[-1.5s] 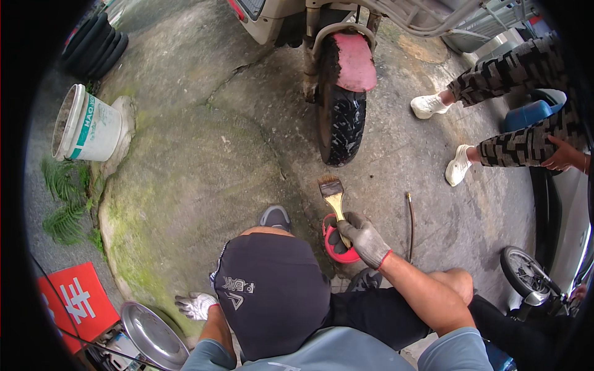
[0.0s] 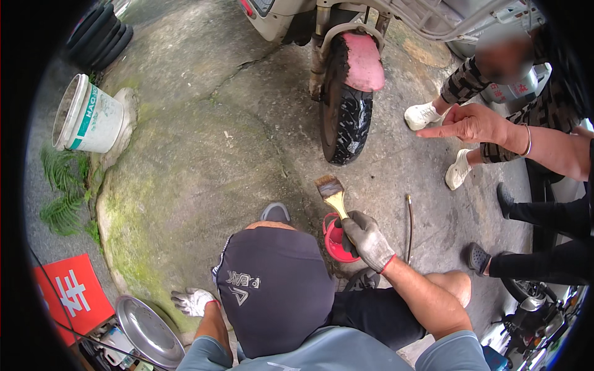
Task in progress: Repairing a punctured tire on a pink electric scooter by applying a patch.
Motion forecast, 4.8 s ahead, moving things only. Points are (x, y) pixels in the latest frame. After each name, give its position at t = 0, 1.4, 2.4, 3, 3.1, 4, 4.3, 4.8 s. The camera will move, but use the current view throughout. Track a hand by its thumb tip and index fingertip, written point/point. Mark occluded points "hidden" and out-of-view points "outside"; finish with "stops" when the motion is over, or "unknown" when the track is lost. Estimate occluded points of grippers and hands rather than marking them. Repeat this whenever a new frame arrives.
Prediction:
wooden-handled paintbrush: (335, 198) (339, 193) (365, 163) (359, 180) (362, 167) (350, 232) (350, 232) (401, 198)
small red plastic bucket: (343, 239) (343, 239) (343, 239) (343, 239) (343, 239) (343, 239) (347, 240) (400, 197)
right hand: (345, 220)/(346, 232) (349, 216)/(348, 227) (372, 192)/(360, 195) (368, 203)/(356, 206) (370, 193)/(357, 197) (382, 225)/(389, 218) (365, 230)/(369, 224) (411, 210)/(408, 210)

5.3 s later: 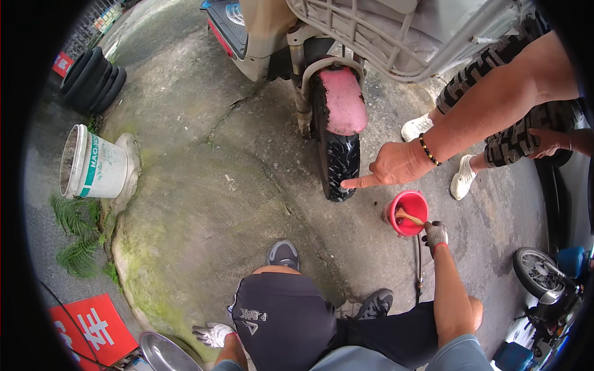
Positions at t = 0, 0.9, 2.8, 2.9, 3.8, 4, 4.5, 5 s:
left hand: (207, 324)/(193, 326) (211, 326)/(196, 327) outside outside unknown
right hand: (428, 223)/(429, 225) (365, 231)/(361, 228) (434, 364)/(439, 366) outside outside unknown

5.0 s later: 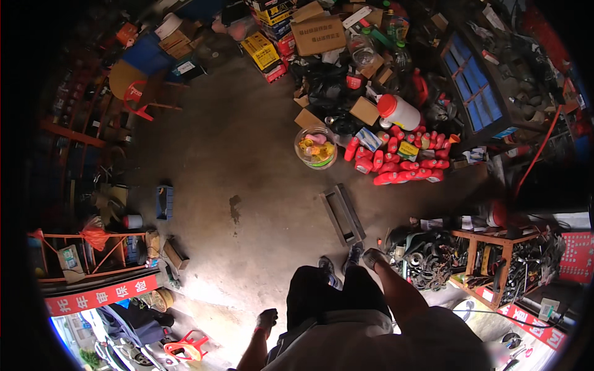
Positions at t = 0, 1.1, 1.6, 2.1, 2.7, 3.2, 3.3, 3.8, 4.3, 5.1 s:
dark metal frame stand: (343, 215) (351, 212) (335, 194) (321, 139) (325, 44) (323, 0) outside outside outside (418, 12)
left hand: (289, 299)/(292, 299) (239, 311)/(241, 312) (249, 245)/(253, 246) (304, 128)/(314, 132) (321, 30)/(316, 34) (318, 3)/(308, 6) outside/(316, 1) outside outside (425, 17)/(422, 19)
right hand: (386, 249)/(387, 251) (342, 236)/(349, 233) (348, 202)/(351, 208) (352, 166)/(345, 168) (393, 126)/(389, 128) (407, 87)/(415, 91) (422, 52)/(434, 51) outside outside outside

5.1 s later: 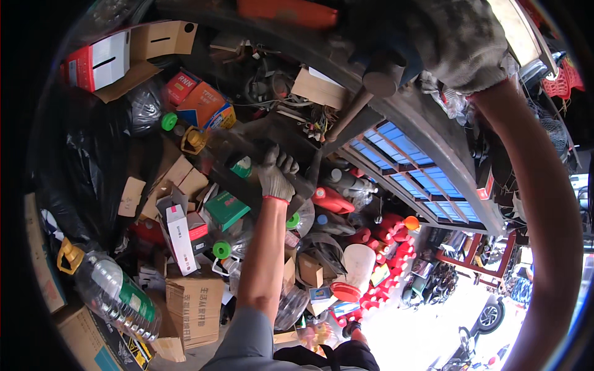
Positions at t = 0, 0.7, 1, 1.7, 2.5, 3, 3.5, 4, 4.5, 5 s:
dark metal frame stand: (265, 164) (279, 152) (279, 140) (285, 146) hidden hidden hidden hidden hidden hidden
left hand: (276, 146)/(275, 159) (286, 136)/(290, 135) (291, 134)/(296, 131) (300, 259)/(303, 249) (250, 364)/(250, 360) (330, 363)/(325, 357) (437, 349)/(433, 343) (493, 264)/(486, 260) (503, 258)/(499, 251) (502, 262)/(496, 261)
right hand: (415, 15)/outside (403, 12)/outside (415, 3)/outside (417, 12)/outside outside outside outside (435, 352)/(432, 350) (470, 286)/(466, 284) (469, 275)/(467, 272)

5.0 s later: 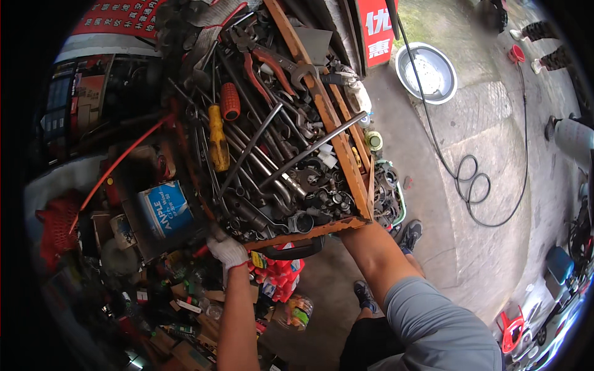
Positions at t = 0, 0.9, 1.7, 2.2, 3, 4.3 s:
square tin of repair tools: hidden (324, 240) (498, 288) (548, 252) (579, 193) (515, 82)
packet of tire repair strips: hidden hidden (465, 295) (524, 255) (563, 191) (505, 90)
dark gray T-handle plug tool: hidden hidden (474, 281) (532, 244) (563, 193) (505, 86)
left hand: (212, 221)/(218, 222) (211, 213)/(211, 212) (272, 177)/(266, 166) (456, 221)/(454, 218) (506, 44)/(502, 46) (468, 33)/(464, 35)
right hand: (302, 209)/(305, 201) (344, 252)/(344, 254) (474, 304)/(472, 297) (528, 267)/(529, 260) (564, 206)/(563, 202) (512, 96)/(509, 95)

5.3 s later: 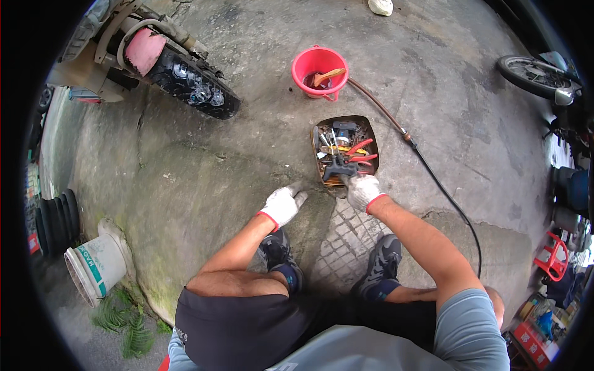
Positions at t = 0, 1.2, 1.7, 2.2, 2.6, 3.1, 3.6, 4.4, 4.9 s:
packet of tire repair strips: (335, 182) (308, 180) (306, 182) (312, 189) (311, 188) (311, 193) (308, 188) (309, 191) (303, 186)
left hand: (305, 194)/(304, 187) (297, 173)/(314, 176) (297, 174)/(305, 173) (307, 184)/(310, 180) (308, 185)/(309, 178) (305, 188)/(305, 186) (301, 185)/(298, 186) (298, 174)/(302, 170) (295, 174)/(295, 166)
right hand: (350, 186)/(347, 181) (328, 181)/(322, 172) (319, 185)/(316, 178) (309, 173)/(314, 170) (312, 175)/(313, 173) (310, 181)/(311, 182) (308, 176)/(311, 171) (309, 168)/(306, 170) (311, 164)/(307, 167)

